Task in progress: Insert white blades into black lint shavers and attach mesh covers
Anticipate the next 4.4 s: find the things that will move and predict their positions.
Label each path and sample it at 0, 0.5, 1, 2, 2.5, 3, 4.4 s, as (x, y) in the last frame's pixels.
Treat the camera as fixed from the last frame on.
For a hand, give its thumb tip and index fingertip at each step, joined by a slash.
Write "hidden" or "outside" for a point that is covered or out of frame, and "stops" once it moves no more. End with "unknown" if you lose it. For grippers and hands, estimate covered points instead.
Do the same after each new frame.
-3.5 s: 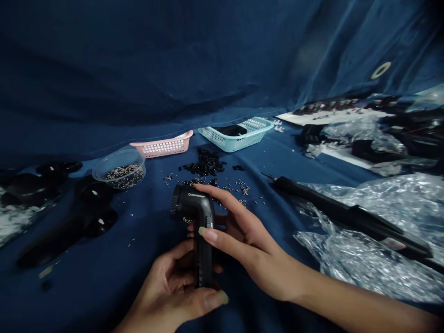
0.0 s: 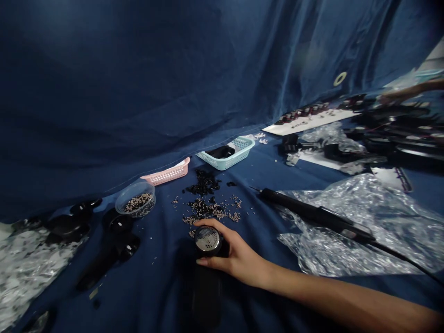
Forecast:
black lint shaver with metal mesh cover: (207, 273) (206, 270) (207, 276) (196, 276) (187, 267) (186, 274) (192, 243)
right hand: (198, 266)/(194, 228) (199, 266)/(194, 227) (197, 273)/(196, 239) (200, 256)/(193, 231) (198, 272)/(192, 257) (195, 298)/(185, 268) (202, 255)/(189, 237)

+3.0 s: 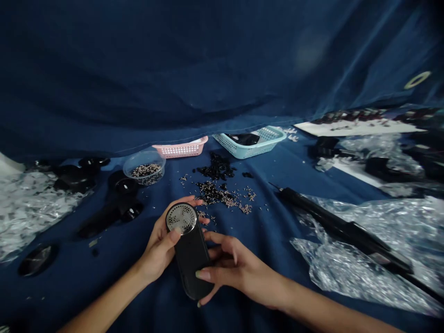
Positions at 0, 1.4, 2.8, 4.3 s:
black lint shaver with metal mesh cover: (190, 250) (201, 221) (200, 225) (202, 212)
left hand: (179, 225)/(194, 198) (189, 218)/(182, 190) (193, 234)/(185, 203) (201, 235)/(189, 194)
right hand: (199, 277)/(187, 243) (211, 236)/(198, 214) (202, 271)/(195, 213) (218, 220)/(219, 203)

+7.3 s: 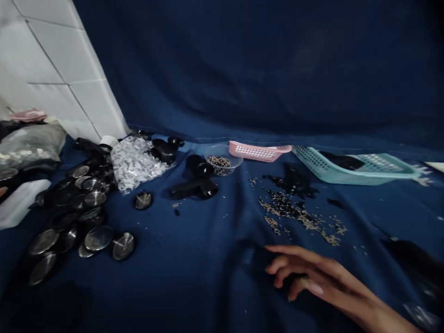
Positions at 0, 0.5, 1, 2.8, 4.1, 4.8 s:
black lint shaver body with open head: (194, 190) (195, 190) (254, 230) (303, 293) hidden hidden
right hand: (302, 270)/(267, 249) (311, 280)/(280, 252) (328, 285)/(300, 221) (287, 292)/(278, 248) unknown

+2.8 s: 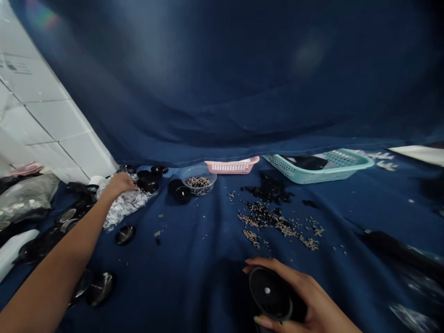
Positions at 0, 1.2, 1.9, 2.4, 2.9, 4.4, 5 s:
black lint shaver body with open head: (274, 310) hidden hidden (271, 310) (294, 323) (234, 285) (236, 283)
white rotary blade: hidden hidden hidden (223, 205) (248, 216) (298, 252) (281, 265)

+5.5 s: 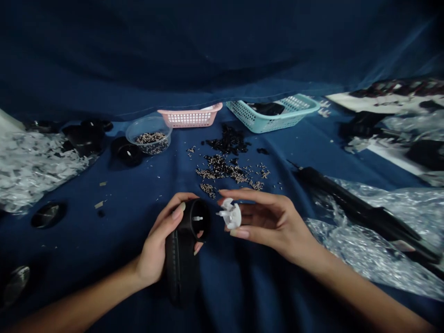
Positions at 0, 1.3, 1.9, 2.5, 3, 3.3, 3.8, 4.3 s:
black lint shaver body with open head: (185, 248) (186, 240) (184, 243) (186, 246) (185, 247) (188, 250) (181, 257) (184, 263)
white rotary blade: (230, 215) (223, 217) (217, 223) (209, 223) (209, 222) (211, 220) (212, 223) (215, 227)
left hand: (183, 205)/(199, 203) (182, 209)/(197, 202) (182, 208)/(198, 202) (182, 210)/(199, 203) (183, 207)/(198, 204) (183, 205)/(199, 204) (189, 199)/(208, 209) (194, 203)/(213, 214)
right hand: (229, 239)/(222, 194) (226, 233)/(220, 205) (220, 242)/(217, 214) (210, 242)/(209, 213) (213, 237)/(206, 211) (212, 233)/(209, 202) (216, 238)/(211, 214) (223, 246)/(211, 214)

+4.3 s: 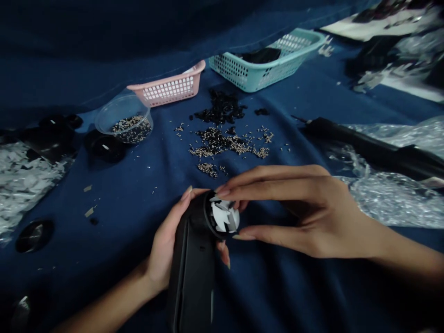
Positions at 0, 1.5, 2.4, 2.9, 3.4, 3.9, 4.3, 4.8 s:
black lint shaver body with open head: (196, 259) (200, 262) (189, 244) (172, 246) (182, 245) (210, 235) (211, 231) (210, 229)
white rotary blade: (224, 215) (226, 217) (203, 207) (186, 198) (193, 197) (191, 197) (195, 189) (196, 189)
left hand: (193, 189)/(218, 196) (193, 193)/(219, 199) (181, 190)/(210, 198) (163, 183)/(197, 194) (171, 181)/(205, 196) (176, 183)/(192, 171) (183, 180)/(186, 163) (141, 100)/(139, 97)
right hand: (238, 234)/(216, 200) (239, 234)/(231, 217) (209, 225)/(199, 193) (200, 217)/(172, 184) (183, 237)/(171, 178) (203, 226)/(197, 183) (204, 218)/(192, 178) (204, 220)/(193, 180)

